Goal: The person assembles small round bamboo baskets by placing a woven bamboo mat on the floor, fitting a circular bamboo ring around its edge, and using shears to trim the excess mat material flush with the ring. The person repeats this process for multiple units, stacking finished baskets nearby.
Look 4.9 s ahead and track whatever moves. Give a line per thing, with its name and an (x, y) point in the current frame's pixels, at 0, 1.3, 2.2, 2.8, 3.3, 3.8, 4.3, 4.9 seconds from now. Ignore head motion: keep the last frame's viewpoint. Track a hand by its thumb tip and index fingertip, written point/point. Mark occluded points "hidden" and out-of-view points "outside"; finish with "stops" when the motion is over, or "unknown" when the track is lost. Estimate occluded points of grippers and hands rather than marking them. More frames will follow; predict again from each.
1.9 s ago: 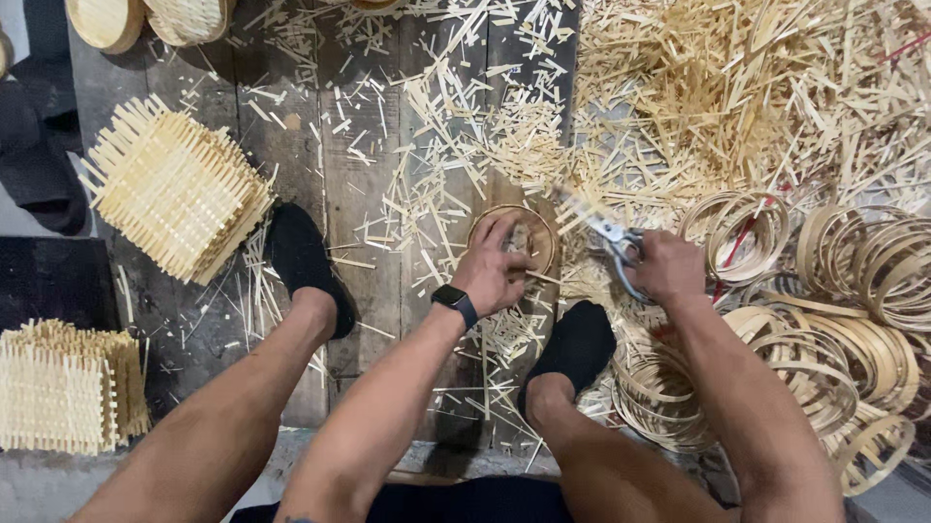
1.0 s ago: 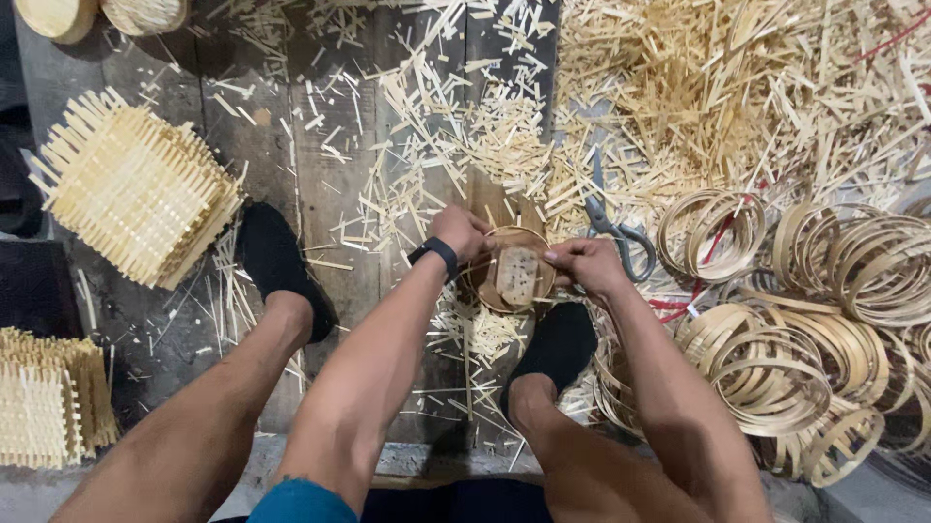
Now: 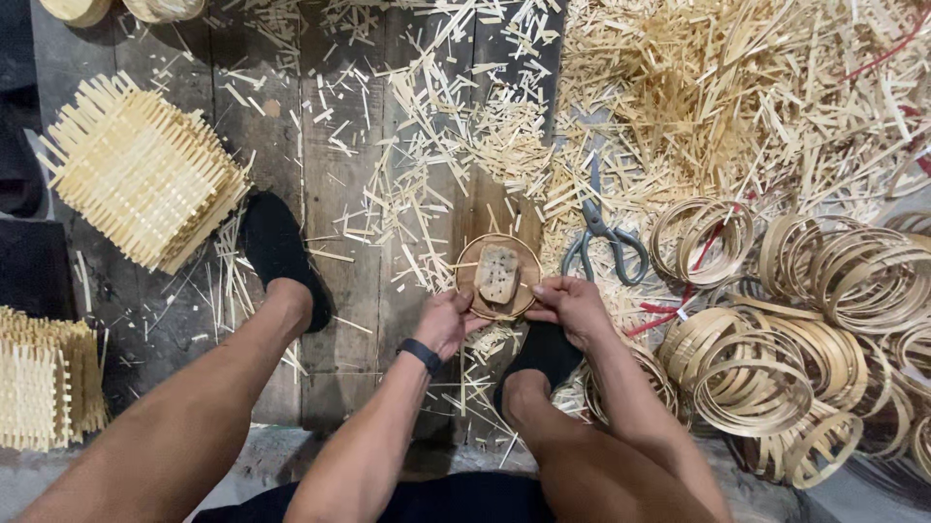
small round bamboo basket: (498, 276) (507, 267) (404, 90) outside stops
round wooden mold with block handle: (498, 276) (513, 291) (553, 294) (510, 262) (503, 242) hidden hidden hidden
square woven bamboo mat: (137, 170) (137, 170) (137, 170) (137, 170) (143, 161) (466, 254) (481, 242) (517, 263)
left hand: (468, 293)/(479, 288) (486, 278)/(488, 259) (317, 82)/(376, 95) (484, 252)/(474, 233) (221, 201)/(210, 191) (480, 292)/(496, 265) (446, 242)/(433, 239) (431, 230)/(406, 218)
right hand: (539, 285)/(536, 287) (546, 276)/(542, 270) (577, 297)/(562, 284) (536, 266)/(527, 268) (552, 272)/(540, 279) (563, 238)/(554, 244) (522, 247)/(531, 243) (689, 233)/(725, 236)

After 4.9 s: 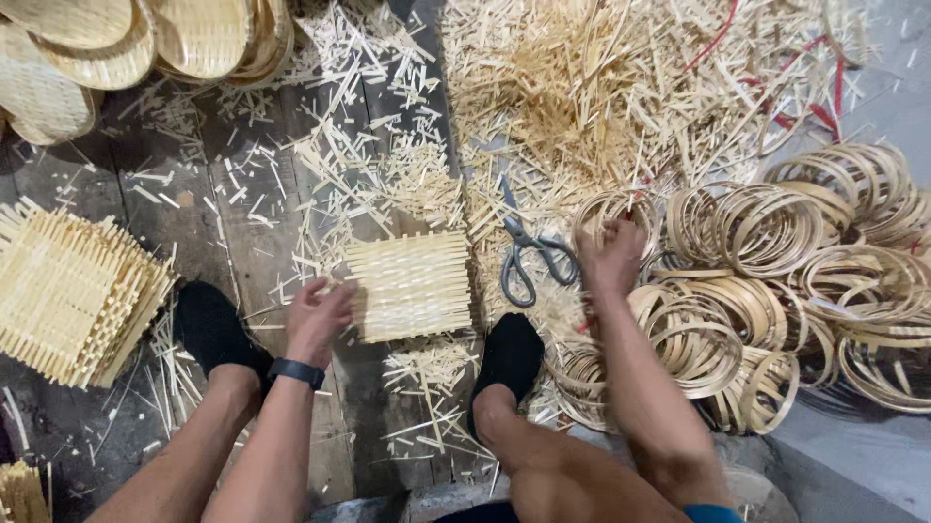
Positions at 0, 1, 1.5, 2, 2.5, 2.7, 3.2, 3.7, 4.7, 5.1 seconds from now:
thin bamboo ring: (617, 228) (457, 345) (445, 319) (443, 348) (438, 402) (447, 400) (419, 315) (421, 282) (436, 276) (433, 274)
left hand: (350, 290)/(326, 284) (395, 267)/(390, 295) (367, 251)/(374, 290) (403, 292)/(430, 290) (365, 251)/(411, 319) (350, 254)/(407, 322) (364, 259)/(371, 285) (361, 257)/(365, 262) (400, 274)/(388, 271) (394, 276)/(384, 273)
right hand: (580, 235)/(609, 231) (502, 271)/(525, 308) (491, 239)/(505, 282) (426, 347)/(427, 311) (404, 350)/(392, 338) (405, 338)/(386, 326) (478, 258)/(462, 284) (469, 275)/(474, 263) (472, 264)/(478, 256) (473, 266)/(477, 260)

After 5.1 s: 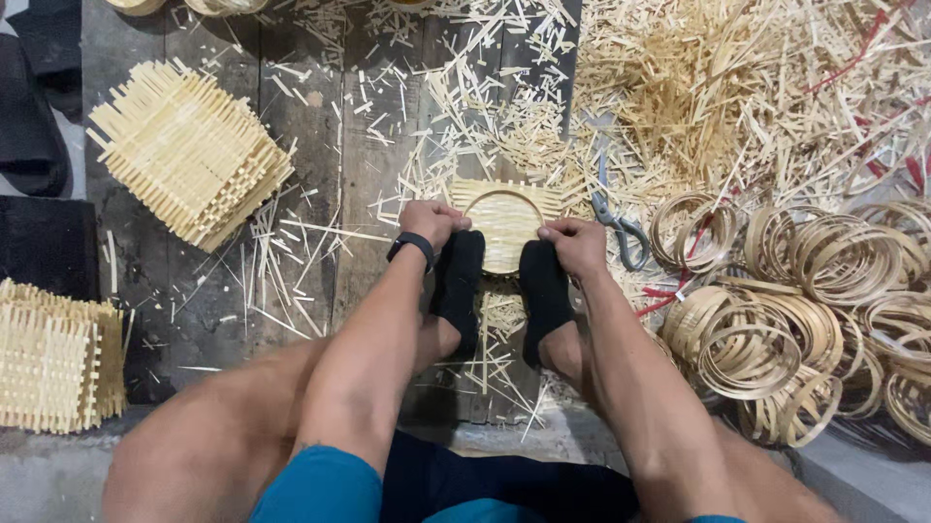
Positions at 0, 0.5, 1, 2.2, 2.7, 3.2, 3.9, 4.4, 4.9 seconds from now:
metal shears: (602, 208) (602, 208) (602, 208) (609, 225) (597, 249) (584, 234) (572, 223) (584, 228) (580, 232)
round wooden mold with block handle: hidden hidden hidden (512, 242) (518, 207) (520, 217) (526, 226) (516, 222) (512, 220)
square woven bamboo mat: (505, 227) (514, 227) (517, 221) (547, 241) (545, 194) (542, 201) (548, 207) (542, 205) (541, 197)
thin bamboo ring: (503, 231) (514, 236) (514, 231) (506, 242) (518, 211) (517, 220) (520, 226) (516, 228) (510, 222)
left hand: (467, 223)/(457, 219) (517, 194)/(518, 191) (516, 189)/(505, 200) (519, 247)/(522, 220) (532, 224)/(500, 182) (535, 235)/(512, 202) (523, 247)/(533, 204) (532, 254)/(541, 220) (529, 252)/(514, 201)
right hand: (542, 232)/(547, 227) (499, 265)/(496, 285) (550, 226)/(549, 234) (595, 283)/(625, 259) (583, 271)/(608, 259) (606, 256)/(614, 252) (589, 249)/(612, 241) (590, 251)/(611, 253) (596, 250)/(612, 245)

